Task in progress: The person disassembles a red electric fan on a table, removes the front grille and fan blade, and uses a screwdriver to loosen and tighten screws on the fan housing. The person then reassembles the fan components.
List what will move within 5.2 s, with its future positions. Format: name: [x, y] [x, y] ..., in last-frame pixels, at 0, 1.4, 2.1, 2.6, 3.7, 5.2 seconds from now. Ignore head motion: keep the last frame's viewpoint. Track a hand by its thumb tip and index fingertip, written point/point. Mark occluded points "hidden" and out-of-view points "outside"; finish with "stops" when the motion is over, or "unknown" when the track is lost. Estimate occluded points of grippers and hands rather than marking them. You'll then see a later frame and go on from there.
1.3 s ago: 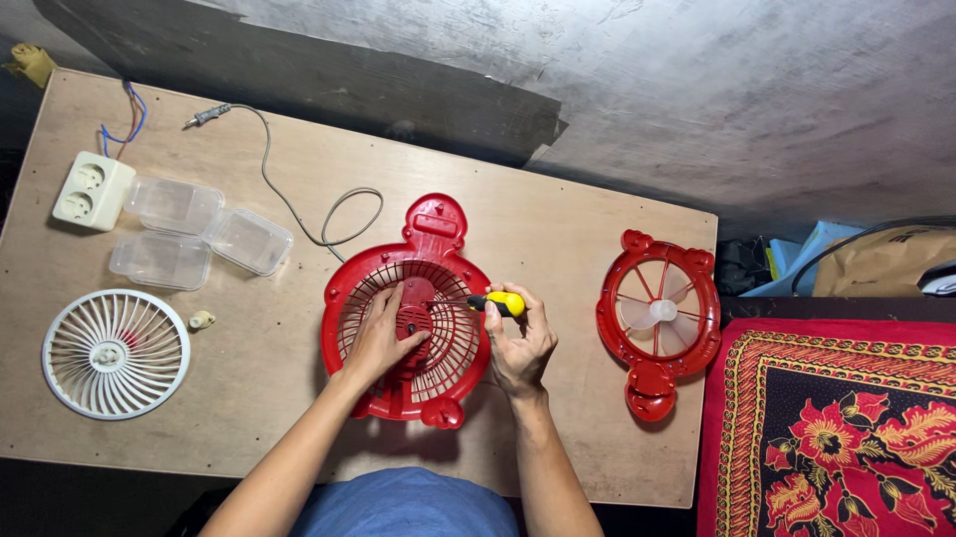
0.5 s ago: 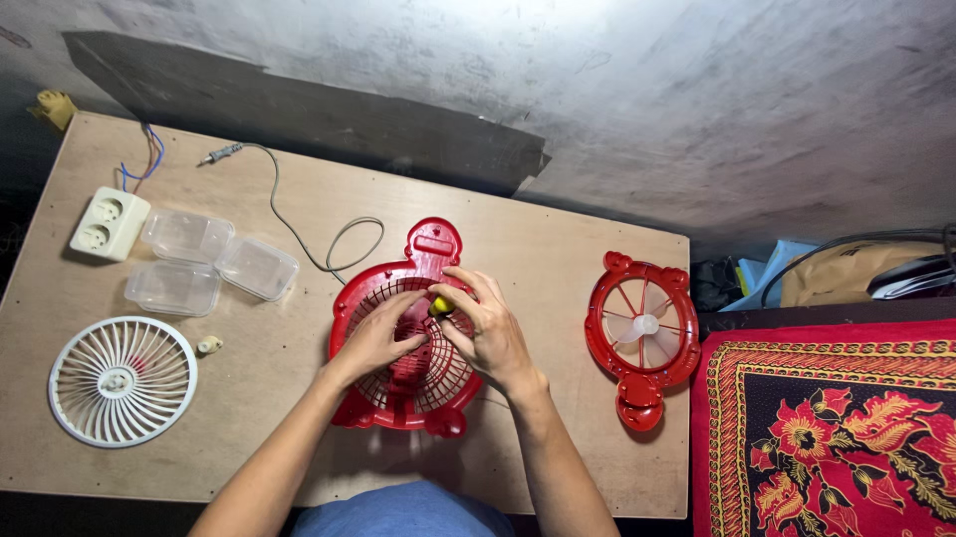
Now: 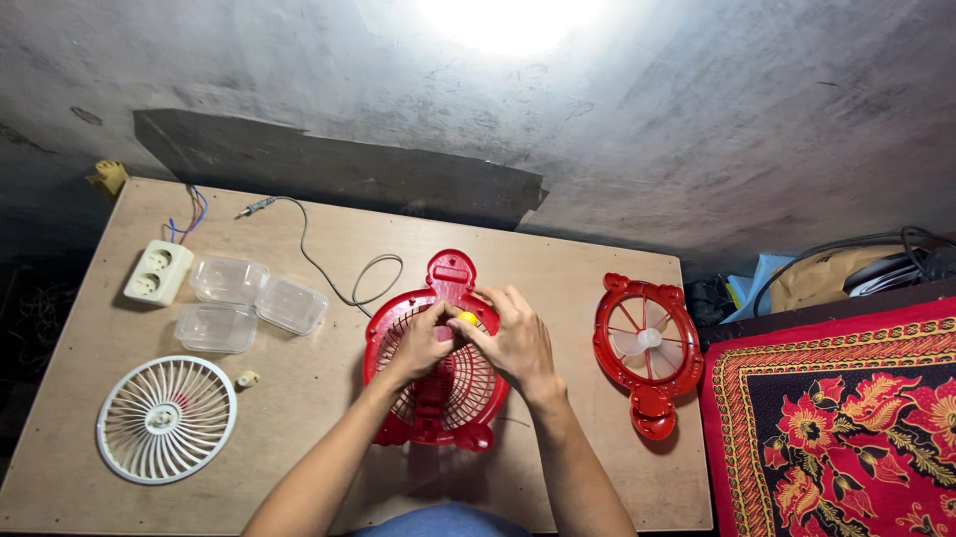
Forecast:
left hand: [454, 335]/[457, 314] [470, 339]/[465, 290] [464, 332]/[461, 309] [459, 332]/[474, 294] [456, 333]/[471, 320] [465, 340]/[468, 285]
right hand: [457, 325]/[477, 292] [458, 316]/[470, 304] [458, 307]/[478, 300] [470, 317]/[468, 276] [465, 332]/[458, 304] [465, 323]/[460, 302]

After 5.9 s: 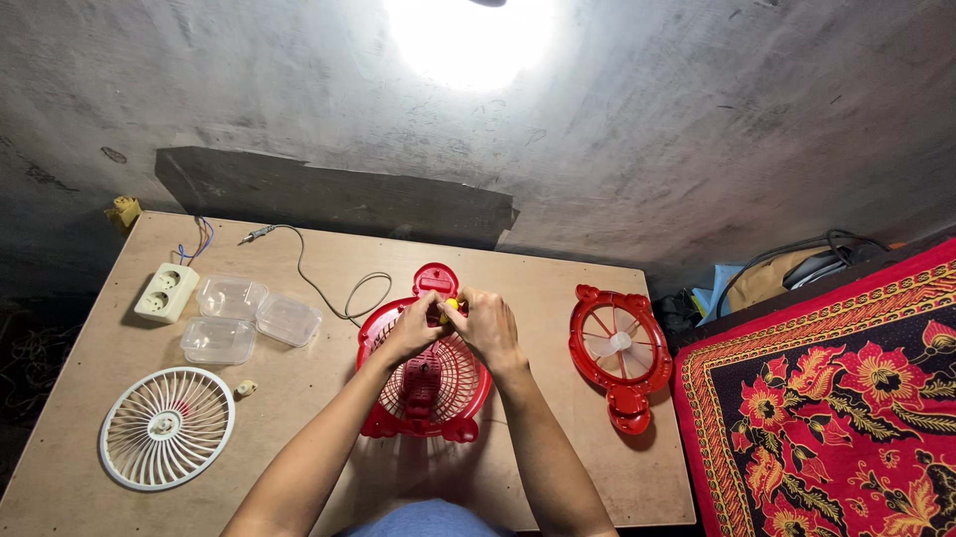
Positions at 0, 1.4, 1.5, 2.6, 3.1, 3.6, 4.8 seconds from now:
right hand: [442, 306]/[458, 300] [444, 325]/[438, 301] [444, 313]/[451, 291] [436, 307]/[455, 297] [444, 323]/[442, 300] [436, 308]/[457, 297] [442, 301]/[461, 296]

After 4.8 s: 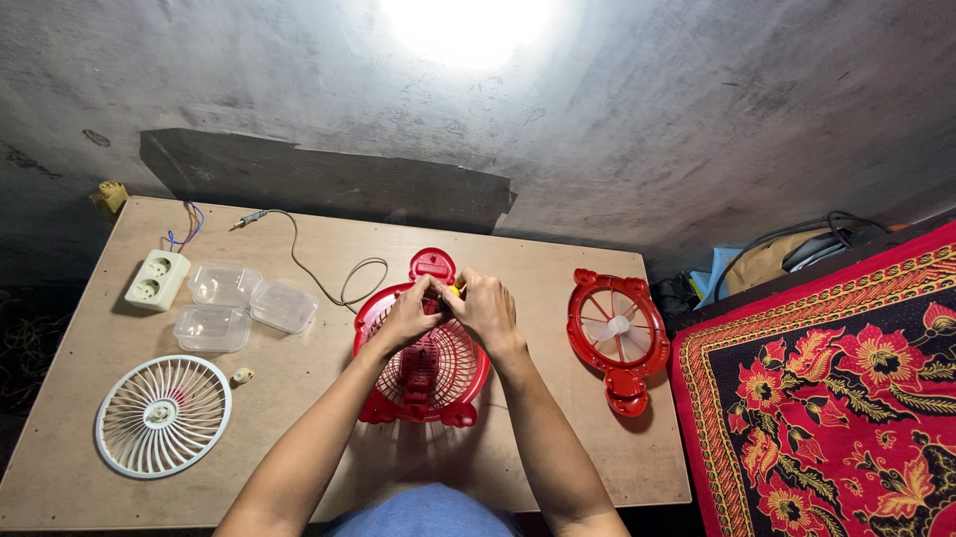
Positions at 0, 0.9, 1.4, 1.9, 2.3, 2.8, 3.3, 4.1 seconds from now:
right hand: [439, 289]/[458, 285] [438, 290]/[458, 279] [444, 304]/[436, 284] [437, 286]/[455, 280] [435, 308]/[429, 286] [437, 290]/[452, 275] [447, 306]/[443, 285] [441, 290]/[457, 287]

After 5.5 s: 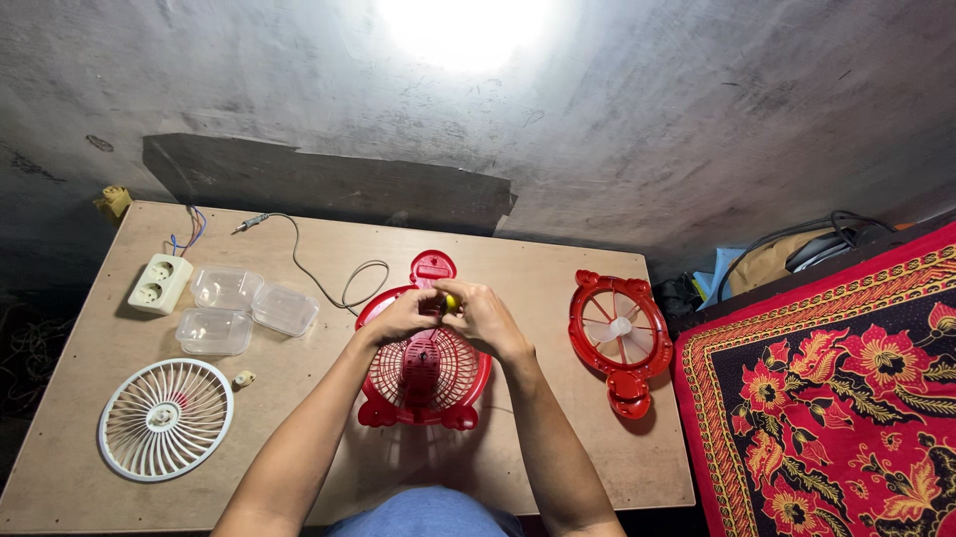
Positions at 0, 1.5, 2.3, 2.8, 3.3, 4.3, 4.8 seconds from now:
left hand: [441, 323]/[452, 305] [440, 328]/[447, 276] [442, 327]/[449, 283] [446, 322]/[453, 304] [443, 330]/[452, 285] [440, 323]/[451, 286] [450, 321]/[445, 297]
right hand: [440, 314]/[431, 282] [439, 307]/[436, 285] [442, 306]/[440, 290] [436, 293]/[453, 279] [440, 309]/[432, 294] [442, 318]/[436, 293] [438, 295]/[458, 293]

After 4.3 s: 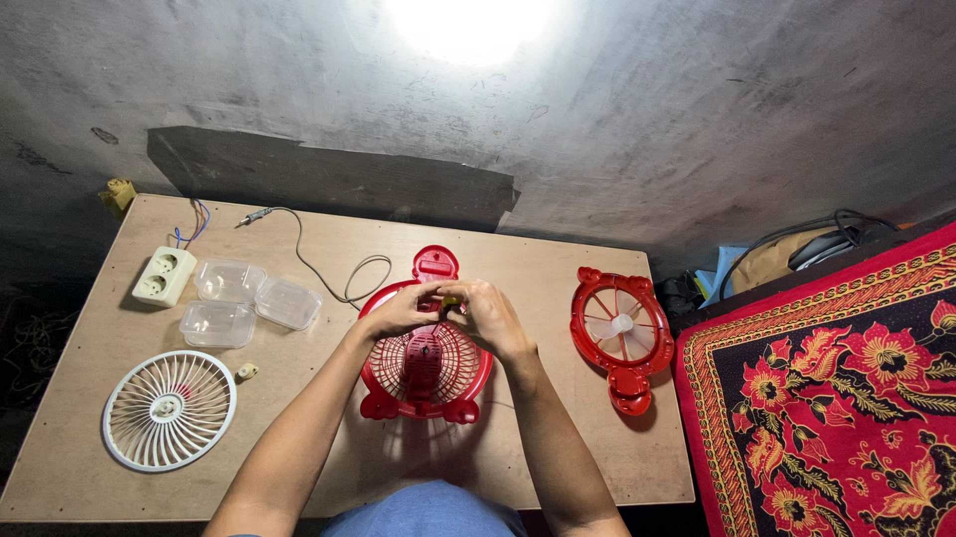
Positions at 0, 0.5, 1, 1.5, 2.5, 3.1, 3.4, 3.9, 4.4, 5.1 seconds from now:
left hand: [443, 320]/[455, 283] [453, 318]/[449, 294] [446, 324]/[459, 284] [453, 321]/[452, 300] [455, 319]/[458, 284] [446, 316]/[448, 299] [454, 320]/[454, 286] [451, 314]/[448, 293] [446, 322]/[450, 275] [453, 312]/[437, 298]
right hand: [446, 315]/[440, 290] [442, 291]/[462, 290] [451, 312]/[442, 296] [446, 293]/[467, 290] [449, 296]/[458, 282] [440, 299]/[457, 278] [450, 297]/[453, 283] [447, 301]/[453, 273] [451, 302]/[448, 282] [440, 295]/[454, 286]

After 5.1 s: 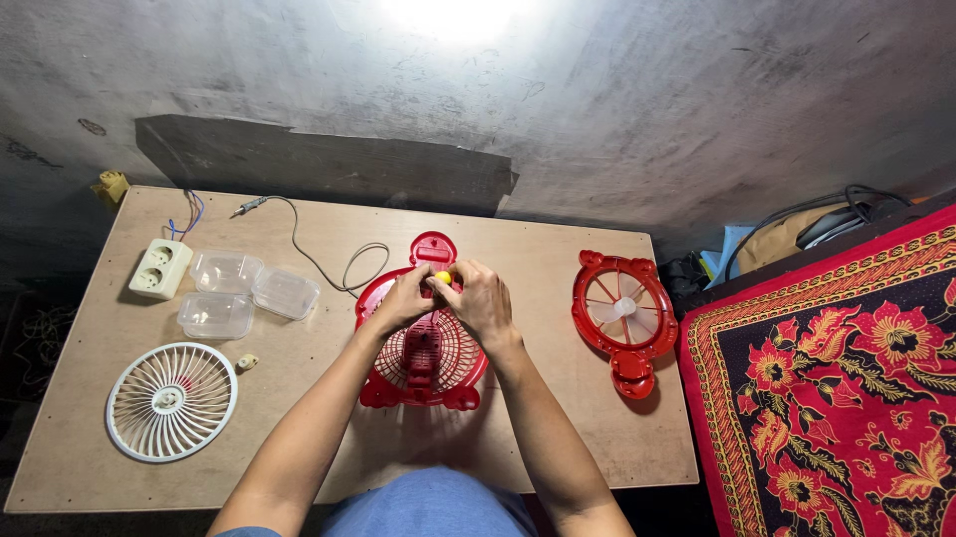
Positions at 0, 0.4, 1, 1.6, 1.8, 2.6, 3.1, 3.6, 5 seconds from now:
yellow and black screwdriver: [441, 282] [440, 289] [452, 285] [448, 285] [447, 281] [451, 284] [456, 309] [454, 315] [454, 329]
left hand: [449, 300]/[434, 286] [432, 309]/[450, 281] [449, 309]/[448, 287] [438, 305]/[446, 292] [439, 300]/[441, 289] [423, 358]/[418, 303] [423, 370]/[420, 319] [425, 367]/[421, 318] [451, 337]/[455, 317]
right hand: [434, 283]/[449, 274] [440, 299]/[433, 275] [438, 281]/[445, 270] [447, 290]/[440, 249] [443, 280]/[460, 250] [451, 280]/[459, 255] [457, 308]/[462, 282] [456, 313]/[461, 286] [454, 340]/[455, 295]

